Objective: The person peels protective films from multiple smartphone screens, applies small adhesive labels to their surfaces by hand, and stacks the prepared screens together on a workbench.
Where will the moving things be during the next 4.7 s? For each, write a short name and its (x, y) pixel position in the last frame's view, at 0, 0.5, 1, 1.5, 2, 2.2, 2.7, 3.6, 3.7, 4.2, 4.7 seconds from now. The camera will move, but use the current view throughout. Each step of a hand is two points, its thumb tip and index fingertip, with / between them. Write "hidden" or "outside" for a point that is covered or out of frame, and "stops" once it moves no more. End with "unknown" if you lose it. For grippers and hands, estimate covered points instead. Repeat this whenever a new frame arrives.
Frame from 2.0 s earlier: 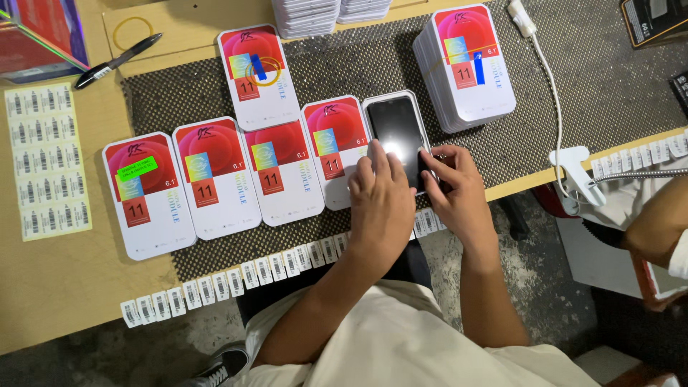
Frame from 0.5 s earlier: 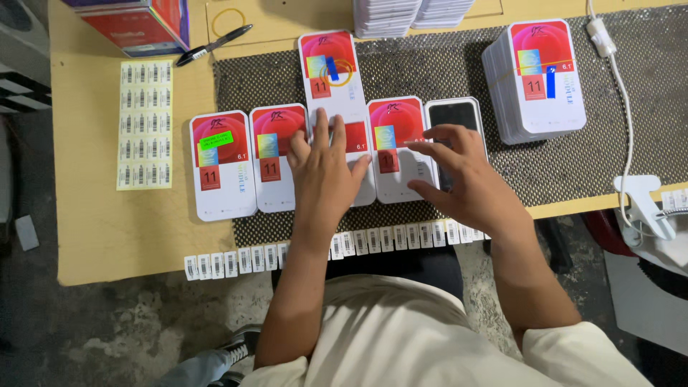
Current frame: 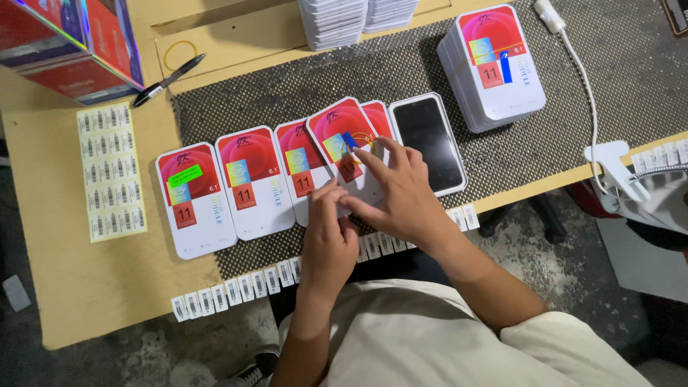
red and white box lid with blue tape and rubber band: (349, 154) (424, 147) (426, 146) (426, 147) (426, 148) (426, 149) (426, 147) (425, 100) stops
red and white box lid: (374, 145) (374, 145) (374, 145) (374, 145) (374, 145) (374, 145) (374, 145) (374, 145) (374, 145) (374, 145) (369, 159)
left hand: (341, 218)/(347, 193) (407, 217)/(412, 178) (409, 219)/(412, 173) (408, 221)/(413, 176) (412, 221)/(413, 182) (413, 221)/(416, 177) (387, 217)/(380, 182) (378, 213)/(376, 179) (378, 213)/(375, 181) (371, 216)/(363, 192) (374, 214)/(366, 182)
right hand: (342, 206)/(355, 151) (409, 195)/(425, 139) (415, 204)/(422, 157) (439, 200)/(432, 162) (410, 155)/(409, 113) (407, 157)/(403, 120) (408, 202)/(428, 141) (412, 153)/(428, 108) (411, 152)/(427, 105) (370, 148)/(365, 117) (330, 120)/(342, 105)

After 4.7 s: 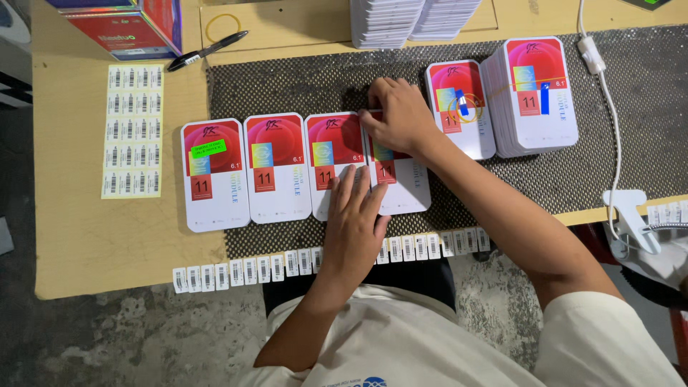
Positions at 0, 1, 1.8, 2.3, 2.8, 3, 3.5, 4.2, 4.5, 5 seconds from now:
red and white box lid: (396, 161) (402, 163) (347, 166) (311, 165) stops
black phone screen with blue backing: hidden hidden (399, 165) (399, 165) (396, 166) (395, 168) (436, 165) (453, 186) (405, 196) (384, 184)
left hand: (389, 216)/(386, 183) (400, 217)/(381, 171) (345, 208)/(309, 164) (320, 194)/(277, 163) (346, 199)/(319, 165) (413, 230)/(408, 194) (410, 230)/(404, 188) (424, 286)/(424, 211) (393, 258)/(395, 246) (382, 250)/(352, 272)
right hand: (359, 116)/(374, 103) (368, 109)/(379, 111) (361, 91)/(353, 70) (416, 114)/(414, 111) (407, 113)/(413, 114) (414, 110)/(415, 112) (468, 110)/(463, 109) (491, 123)/(483, 111) (445, 138)/(410, 124) (383, 210)/(424, 207)

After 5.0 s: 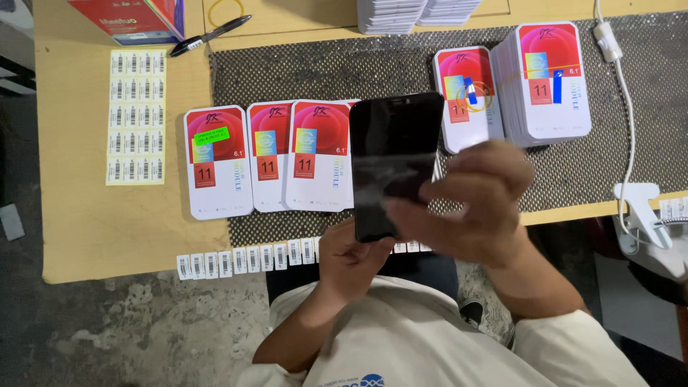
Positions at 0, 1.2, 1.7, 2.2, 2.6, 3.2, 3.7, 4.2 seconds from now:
black phone screen with blue backing: (393, 167) (357, 132) (363, 140) (387, 153) (391, 153) (406, 159) (380, 143) (408, 152)
clear protective film: (396, 191) (497, 245) (499, 252) (409, 207) (409, 183) (409, 157) hidden hidden
left hand: (388, 238)/(357, 259) (382, 207)/(369, 202) (384, 207)/(375, 195) (389, 214)/(382, 210) (392, 218)/(381, 213) (399, 230)/(391, 208) (384, 218)/(377, 199) (396, 225)/(387, 210)
right hand: (391, 196)/(433, 192) (498, 280)/(497, 276) (536, 257)/(537, 244) (429, 184)/(441, 194) (479, 79)/(482, 90) (445, 176)/(418, 154) (465, 158)/(428, 195) (399, 206)/(406, 200)

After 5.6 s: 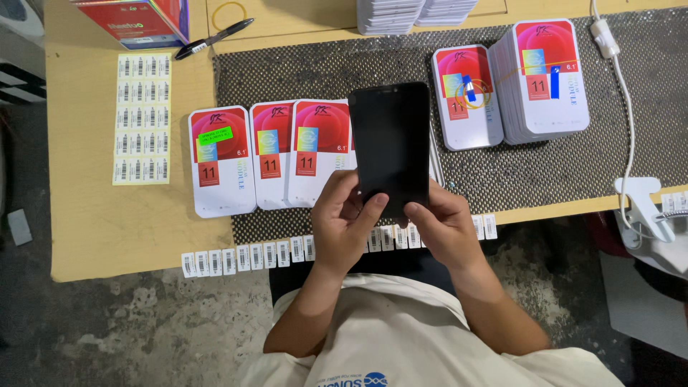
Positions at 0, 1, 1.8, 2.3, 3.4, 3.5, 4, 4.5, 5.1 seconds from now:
black phone screen with blue backing: (391, 152) (395, 170) (407, 176) (418, 161) (423, 162) (424, 161) (423, 162) (418, 163) (409, 166)
left hand: (377, 196)/(371, 178) (376, 197)/(383, 156) (390, 206)/(394, 156) (372, 204)/(342, 147) (379, 210)/(354, 150) (378, 208)/(355, 150) (393, 215)/(358, 152) (372, 209)/(350, 149) (386, 200)/(349, 144)
right hand: (408, 208)/(399, 207) (402, 199)/(410, 148) (411, 211)/(425, 167) (422, 193)/(436, 152) (400, 203)/(442, 144) (406, 195)/(445, 141) (401, 208)/(439, 143) (409, 193)/(432, 148) (424, 182)/(426, 161)

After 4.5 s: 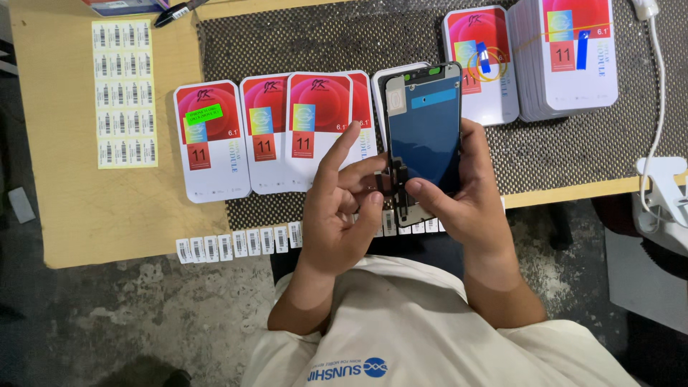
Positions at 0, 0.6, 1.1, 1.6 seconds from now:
black phone screen with blue backing: (424, 145) (414, 148) (406, 154) (408, 153)
left hand: (372, 197)/(348, 130) (388, 186)/(346, 124) (395, 206)/(370, 146) (394, 208)/(374, 154)
right hand: (413, 178)/(440, 127) (430, 165)/(432, 141) (471, 116)/(482, 90) (468, 107)/(465, 103)

